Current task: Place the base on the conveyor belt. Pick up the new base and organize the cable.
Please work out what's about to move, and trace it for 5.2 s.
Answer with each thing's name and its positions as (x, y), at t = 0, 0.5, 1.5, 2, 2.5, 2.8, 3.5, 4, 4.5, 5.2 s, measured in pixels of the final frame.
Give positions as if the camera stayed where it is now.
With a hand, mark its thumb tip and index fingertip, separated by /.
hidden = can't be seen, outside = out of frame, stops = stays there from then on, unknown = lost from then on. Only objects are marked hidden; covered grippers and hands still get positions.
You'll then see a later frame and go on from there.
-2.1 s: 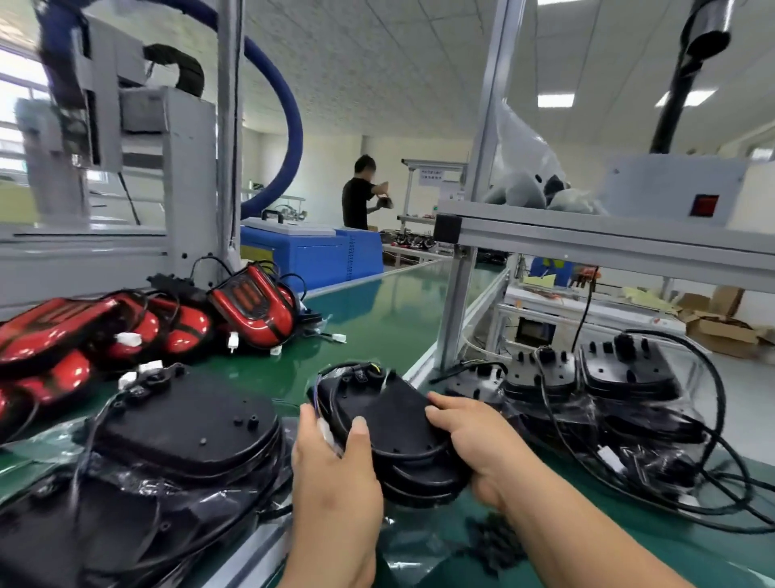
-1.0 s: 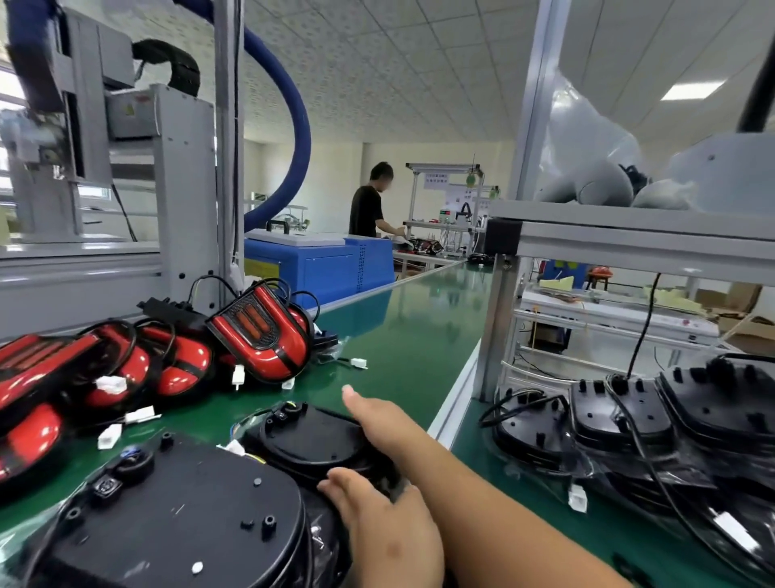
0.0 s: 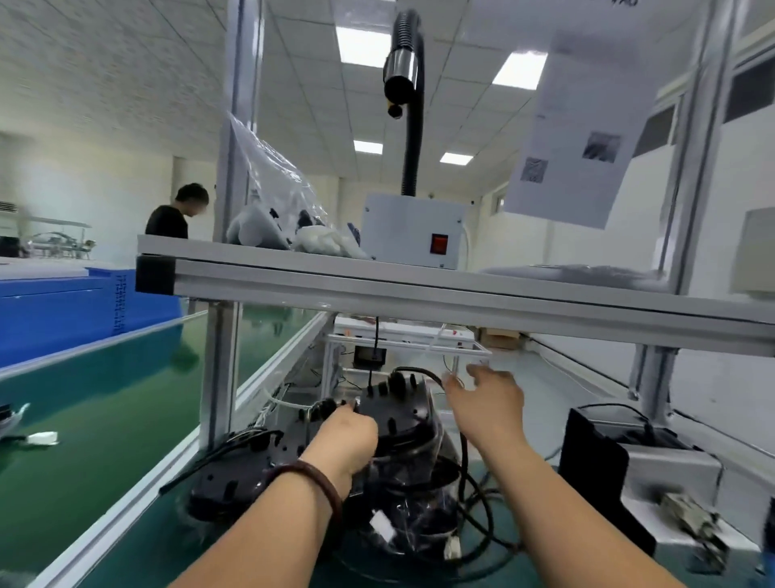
black plastic base with long cable: (397, 415) (411, 399) hidden hidden outside stops
black cable with white connector: (460, 424) (458, 380) hidden hidden hidden (464, 374) (446, 367) (409, 364) (425, 388) (456, 333)
left hand: (366, 425)/(367, 412) (391, 417)/(404, 410) unknown
right hand: (446, 374)/(458, 377) (436, 390)/(447, 407) unknown

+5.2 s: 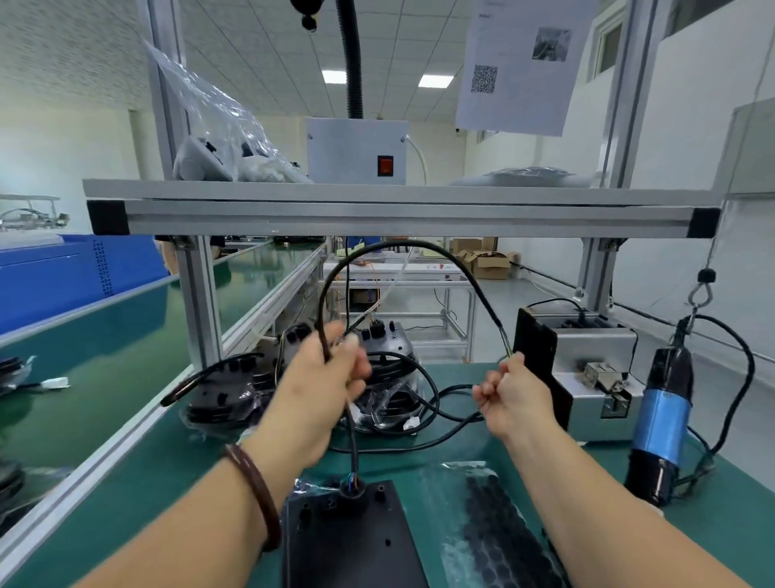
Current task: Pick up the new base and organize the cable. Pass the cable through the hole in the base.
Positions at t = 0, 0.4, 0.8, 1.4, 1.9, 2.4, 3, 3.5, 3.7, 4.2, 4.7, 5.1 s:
black cable with white connector: (394, 244) (469, 330) (389, 341) (240, 541) (178, 489) (253, 267) (254, 336) (237, 346) (231, 353) (243, 338) (231, 358) (220, 391)
left hand: (353, 340)/(353, 325) (379, 379)/(397, 385) (362, 489)/(351, 488) (368, 494)/(345, 502) (345, 438)/(345, 454) (331, 450)/(321, 442) (330, 459)/(349, 429) (349, 468)/(363, 443) (330, 530)/(339, 506) (345, 470)/(353, 467) (333, 506)/(325, 519) (336, 504)/(357, 481)
right hand: (511, 352)/(494, 364) (393, 397)/(393, 392) (327, 443)/(342, 433) (335, 445)/(357, 456) (371, 372)/(371, 392) (424, 322)/(409, 360) (351, 439)/(347, 444) (342, 495)/(350, 501) (342, 494)/(352, 502) (340, 497)/(352, 501) (347, 499)/(347, 499) (349, 503)/(356, 508)

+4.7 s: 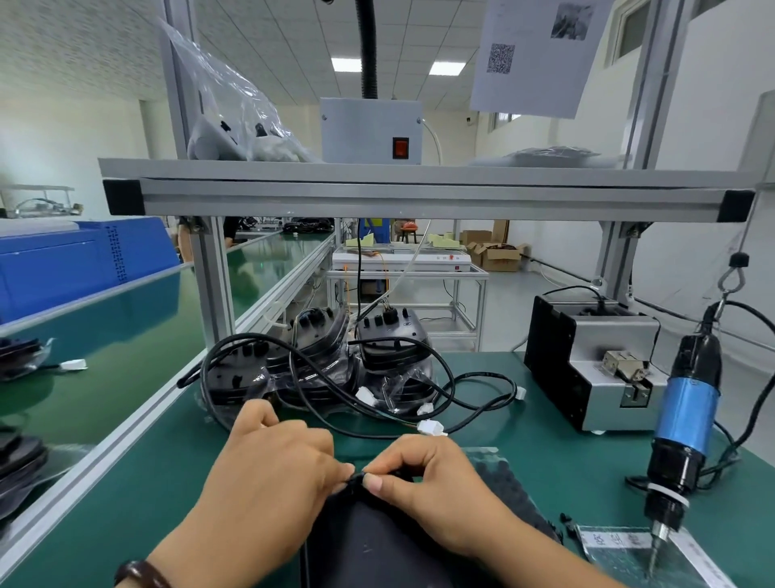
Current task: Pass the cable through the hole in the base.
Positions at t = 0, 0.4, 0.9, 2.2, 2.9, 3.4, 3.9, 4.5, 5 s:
black cable with white connector: (248, 337) (237, 370) (229, 372) (238, 378) (234, 377) (233, 376) (239, 382) (242, 389) (252, 384)
small black cable clamp: hidden (338, 467) (342, 464) (340, 444) (344, 471) (336, 477) (343, 472) (345, 482) hidden
left hand: (351, 486)/(342, 499) (354, 483)/(376, 461) (350, 482)/(350, 471) (343, 488)/(348, 460) (338, 483)/(335, 476) (339, 480)/(329, 466) (332, 472)/(341, 472) (351, 490)/(355, 465) (358, 508)/(358, 475)
right hand: (364, 479)/(364, 480) (366, 484)/(373, 489) (344, 463)/(338, 452) (341, 438)/(338, 437) (345, 458)/(343, 460) (339, 474)/(339, 478) (344, 460)/(347, 475) (346, 477)/(349, 477) (502, 439)/(508, 444)

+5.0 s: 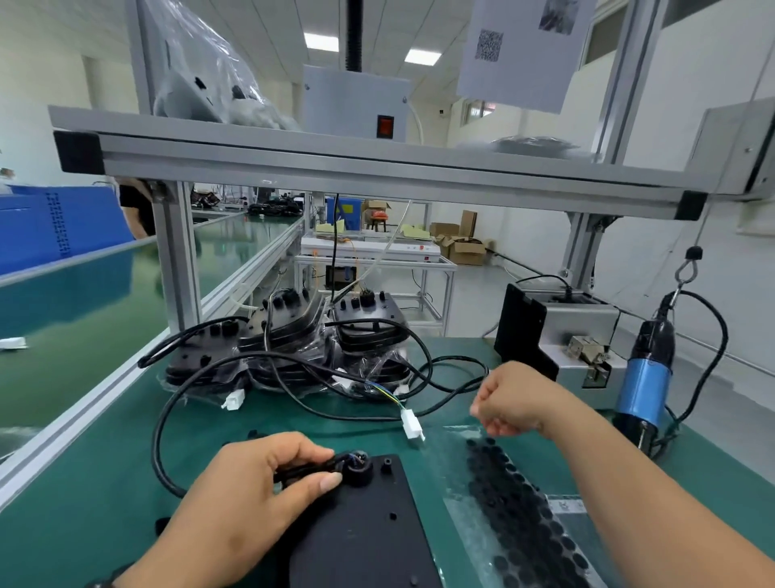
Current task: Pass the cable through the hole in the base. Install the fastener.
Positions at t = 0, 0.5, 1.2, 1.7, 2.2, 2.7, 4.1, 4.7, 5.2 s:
black cable with white connector: (230, 359) (232, 361) (229, 359) (228, 360) (224, 361) (211, 360) (216, 354) stops
clear sheet of black round pads: (515, 515) (494, 515) (470, 522) (457, 543) stops
small black screw: hidden hidden hidden hidden (492, 479) (326, 451) stops
left hand: (341, 484)/(342, 451) (338, 487)/(343, 452) (337, 487)/(343, 458) (335, 486)/(343, 448) (336, 490)/(342, 450) (336, 470)/(323, 423) (328, 464)/(318, 447) (332, 467)/(294, 441) (324, 474)/(320, 433)
right hand: (477, 418)/(483, 422) (497, 577)/(475, 568) (482, 478)/(464, 472) (493, 461)/(496, 473) (490, 471)/(493, 485) (320, 445)/(325, 446) (325, 446)/(325, 453) (318, 436)/(322, 451) (333, 447)/(326, 453)

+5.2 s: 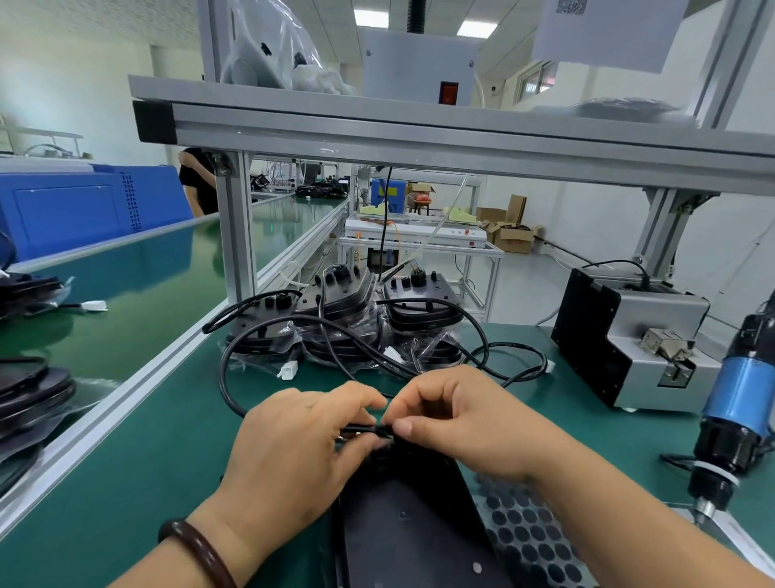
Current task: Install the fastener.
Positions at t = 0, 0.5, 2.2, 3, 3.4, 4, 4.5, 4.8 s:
black cable with white connector: (276, 319) (274, 320) hidden (279, 321) (278, 321) (280, 320) (280, 310) (312, 314)
small black cable clamp: hidden hidden hidden (380, 429) (377, 434) (378, 433) (377, 418) (375, 445)
left hand: (382, 450)/(380, 408) (380, 437)/(373, 433) unknown

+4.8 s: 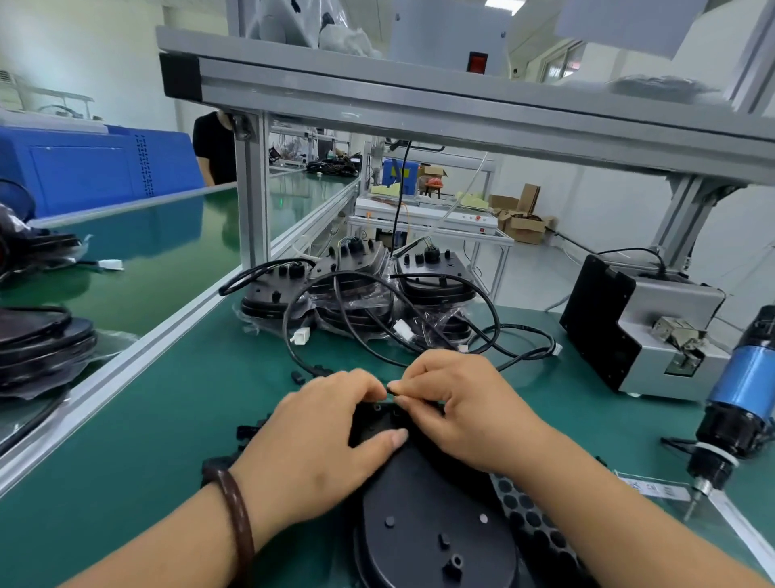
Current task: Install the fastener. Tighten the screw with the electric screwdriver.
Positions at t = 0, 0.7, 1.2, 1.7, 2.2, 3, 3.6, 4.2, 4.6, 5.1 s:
black cable with white connector: (333, 275) (311, 296) (300, 305) (307, 297) (316, 296) (336, 304) (325, 303) (308, 307) stops
small black cable clamp: (387, 405) (390, 404) (394, 413) (400, 402) (409, 404) (382, 401) (408, 408) stops
blue and black electric screwdriver: (745, 379) (745, 379) (745, 379) (745, 379) (745, 379) (748, 372) (750, 291) (500, 254) (499, 253) (492, 251)
left hand: (407, 429)/(386, 401) (410, 426)/(403, 377) (419, 420)/(406, 371) (418, 398)/(411, 360) (419, 402)/(404, 387) (372, 405)/(358, 385) (422, 416)/(407, 422) (420, 417)/(415, 402) (418, 415)/(414, 389) (416, 412)/(413, 390)
right hand: (396, 397)/(386, 395) (409, 398)/(396, 395) (396, 403)/(404, 410) (416, 421)/(391, 396) (543, 305)/(541, 285) (703, 342)/(761, 373) (682, 269)/(700, 274) (452, 252)/(463, 219) (448, 257)/(458, 224) (450, 257)/(448, 223)

